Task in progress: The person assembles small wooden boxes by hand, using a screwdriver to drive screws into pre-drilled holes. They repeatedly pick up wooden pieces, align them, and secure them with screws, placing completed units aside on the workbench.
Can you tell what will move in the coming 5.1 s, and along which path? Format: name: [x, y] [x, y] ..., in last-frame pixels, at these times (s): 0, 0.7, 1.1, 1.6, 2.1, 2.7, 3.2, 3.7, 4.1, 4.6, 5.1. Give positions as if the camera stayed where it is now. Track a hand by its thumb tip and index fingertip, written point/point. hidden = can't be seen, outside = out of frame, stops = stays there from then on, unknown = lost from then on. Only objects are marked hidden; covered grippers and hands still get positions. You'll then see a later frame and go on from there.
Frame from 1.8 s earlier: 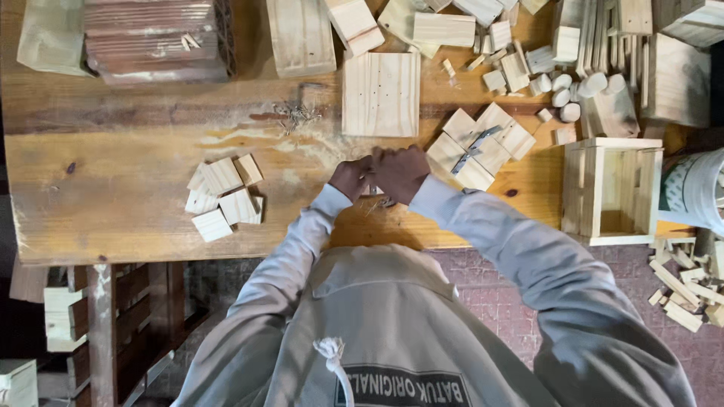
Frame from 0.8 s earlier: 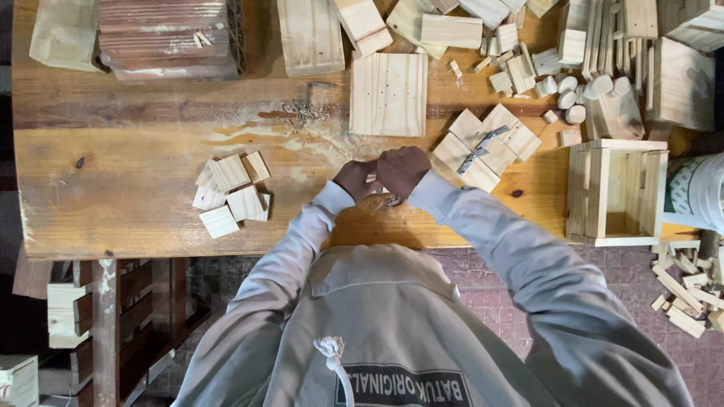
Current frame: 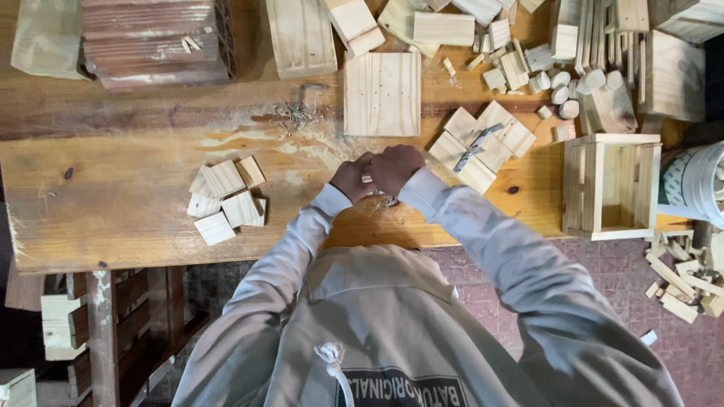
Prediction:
black and yellow screwdriver: hidden hidden hidden hidden [389, 177] [391, 191] [383, 188] [390, 190] [392, 187] [390, 185] [393, 191]
left hand: [387, 181]/[380, 171] [381, 174]/[379, 176] [384, 170]/[374, 173] [377, 174]/[377, 176] [378, 198]/[370, 167] [376, 189]/[358, 172] [377, 185]/[357, 163] [371, 185]/[353, 169] [374, 188]/[357, 170] stops
right hand: [375, 170]/[386, 178] [387, 172]/[393, 175] [377, 172]/[390, 176] [381, 174]/[388, 182] [398, 183]/[402, 188] [403, 201]/[405, 196] [391, 196]/[394, 188] [394, 193]/[399, 205] [402, 203]/[401, 193] [390, 185]/[402, 195] [388, 193]/[399, 206]

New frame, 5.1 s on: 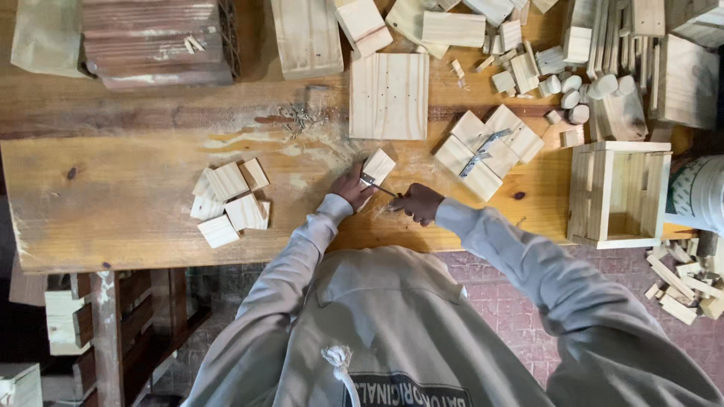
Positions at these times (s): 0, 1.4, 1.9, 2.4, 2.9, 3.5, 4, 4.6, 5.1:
black and yellow screwdriver: [398, 197] [421, 191] [426, 172] stops
left hand: [379, 190]/[362, 170] [376, 185]/[364, 166] [384, 176]/[381, 165] [384, 174]/[380, 167] [326, 140]/[320, 131] [316, 124]/[313, 122] [314, 130]/[310, 129] [375, 187]/[378, 184] [377, 186]/[380, 182]
right hand: [392, 198]/[403, 211] [418, 188]/[417, 206] [426, 180]/[435, 178] [418, 183]/[427, 174] [390, 189]/[394, 183] [393, 186]/[397, 183] [395, 186]/[397, 188] [390, 191]/[391, 190] [386, 193]/[386, 187]

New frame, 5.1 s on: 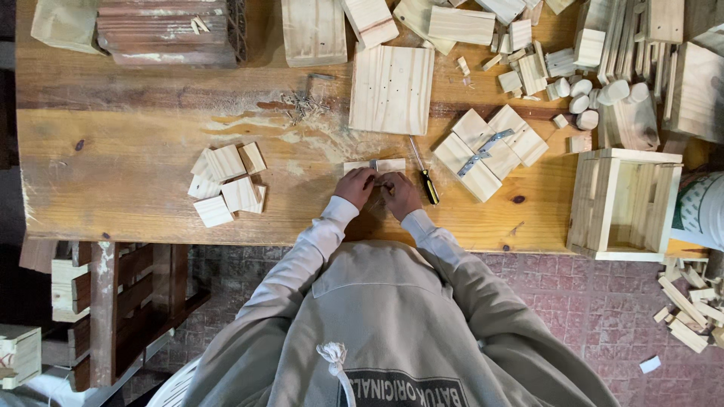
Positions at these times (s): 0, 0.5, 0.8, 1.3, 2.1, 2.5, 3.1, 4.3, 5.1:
black and yellow screwdriver: [423, 172] [423, 172] [423, 172] [423, 172] [423, 172] [423, 168] [405, 180] [390, 181] [387, 181]
right hand: [382, 186]/[381, 180] [384, 186]/[383, 181] [385, 180]/[382, 178] [381, 177]/[382, 178] [378, 177]/[382, 178] [403, 172]/[412, 171] [411, 183]/[409, 173] [398, 180]/[400, 183] [392, 181]/[392, 181]

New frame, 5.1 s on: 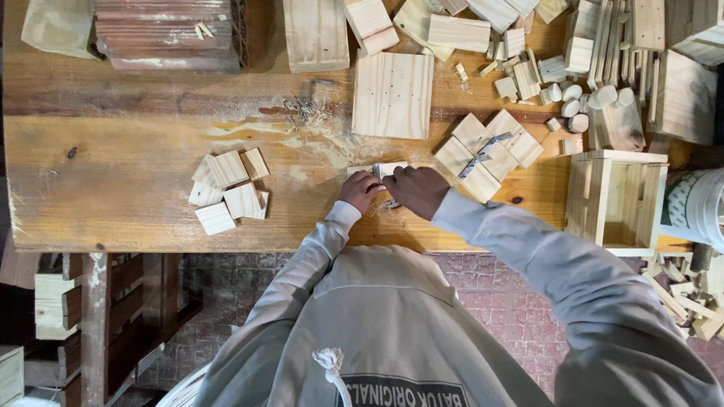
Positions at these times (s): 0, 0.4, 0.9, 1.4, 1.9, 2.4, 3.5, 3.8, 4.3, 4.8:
right hand: [399, 185]/[399, 185] [398, 187]/[409, 181] [388, 186]/[393, 165] [390, 187]/[398, 183] [388, 185]/[382, 172] [393, 185]/[398, 179] [399, 188]/[394, 181] [391, 182]/[397, 188] [392, 182]/[391, 183] [387, 180]/[387, 180]

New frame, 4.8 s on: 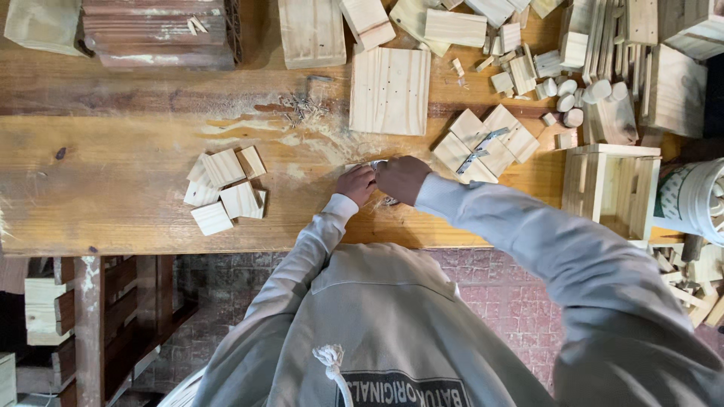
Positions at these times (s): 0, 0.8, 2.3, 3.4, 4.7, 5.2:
black and yellow screwdriver: [388, 177] hidden hidden hidden [393, 182] [395, 192]
left hand: [379, 182]/[373, 179] [376, 179]/[366, 187] [371, 181]/[365, 190] [373, 188]/[362, 192] [373, 195]/[363, 155] [365, 189]/[349, 163]
right hand: [385, 178]/[385, 177] [373, 180]/[386, 165] [379, 182]/[389, 190] [375, 179]/[379, 185] [395, 181]/[400, 188] [398, 200]/[414, 196]

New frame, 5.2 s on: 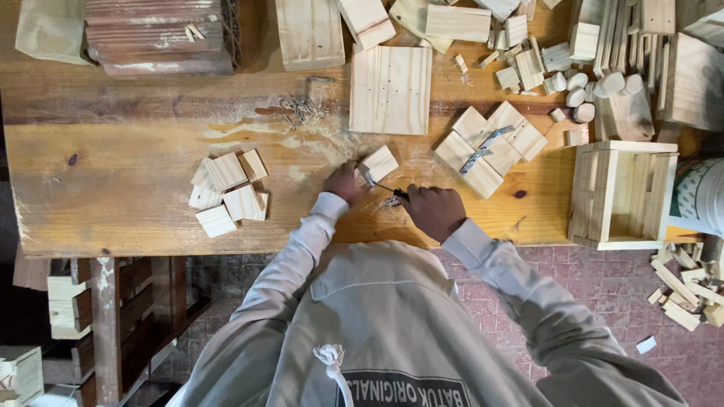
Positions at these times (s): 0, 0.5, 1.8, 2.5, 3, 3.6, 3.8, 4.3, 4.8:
left hand: [371, 188]/[354, 162] [370, 182]/[360, 178] stops
right hand: [402, 201]/[419, 197] [420, 205]/[422, 202] [409, 192]/[419, 209] [419, 203]/[416, 198] [408, 199]/[418, 211] [411, 196]/[425, 204] [413, 193]/[413, 208] [411, 197]/[409, 196] [414, 192]/[421, 203]

